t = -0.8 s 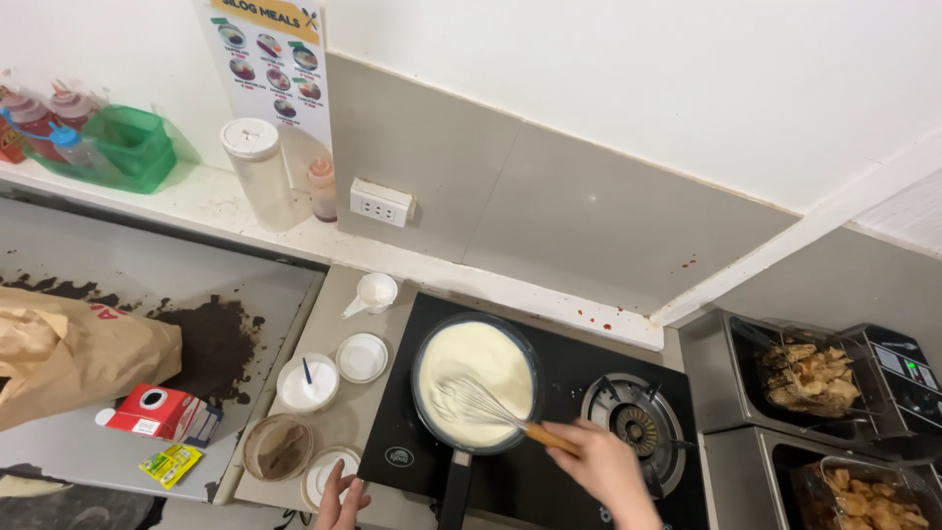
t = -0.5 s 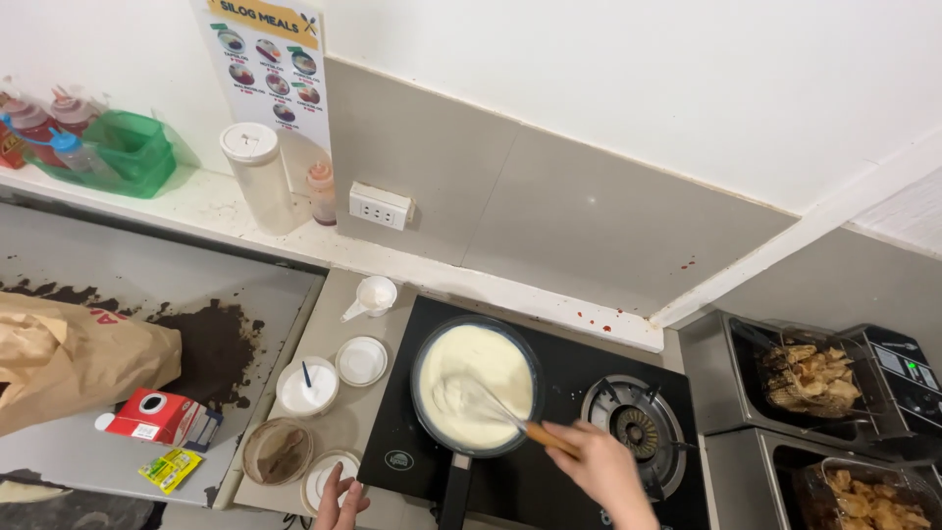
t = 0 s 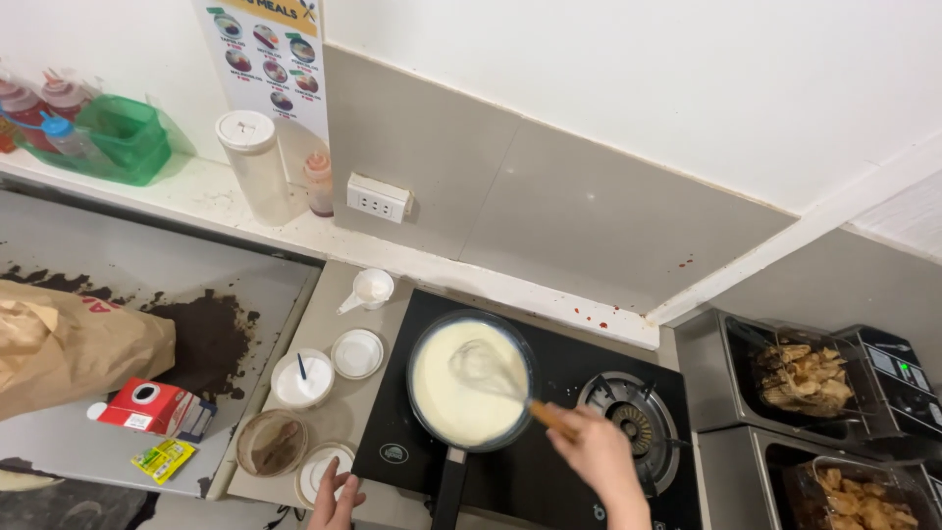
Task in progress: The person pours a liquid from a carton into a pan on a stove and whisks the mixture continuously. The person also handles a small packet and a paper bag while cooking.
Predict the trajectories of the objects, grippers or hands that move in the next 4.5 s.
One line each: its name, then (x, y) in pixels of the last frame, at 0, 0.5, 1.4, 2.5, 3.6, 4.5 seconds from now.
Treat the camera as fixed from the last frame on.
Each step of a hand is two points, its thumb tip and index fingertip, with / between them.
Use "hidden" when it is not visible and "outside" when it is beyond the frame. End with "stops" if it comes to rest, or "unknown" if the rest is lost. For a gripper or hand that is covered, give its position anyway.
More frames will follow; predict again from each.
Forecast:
wire whisk with wooden handle: (514, 392) (542, 403) (555, 412) (552, 394) (519, 416) (495, 409)
right hand: (559, 438)/(553, 411) (576, 446)/(570, 420) (602, 437)/(591, 419) (594, 425)/(590, 410) (562, 444)/(553, 417) (535, 456)/(533, 424)

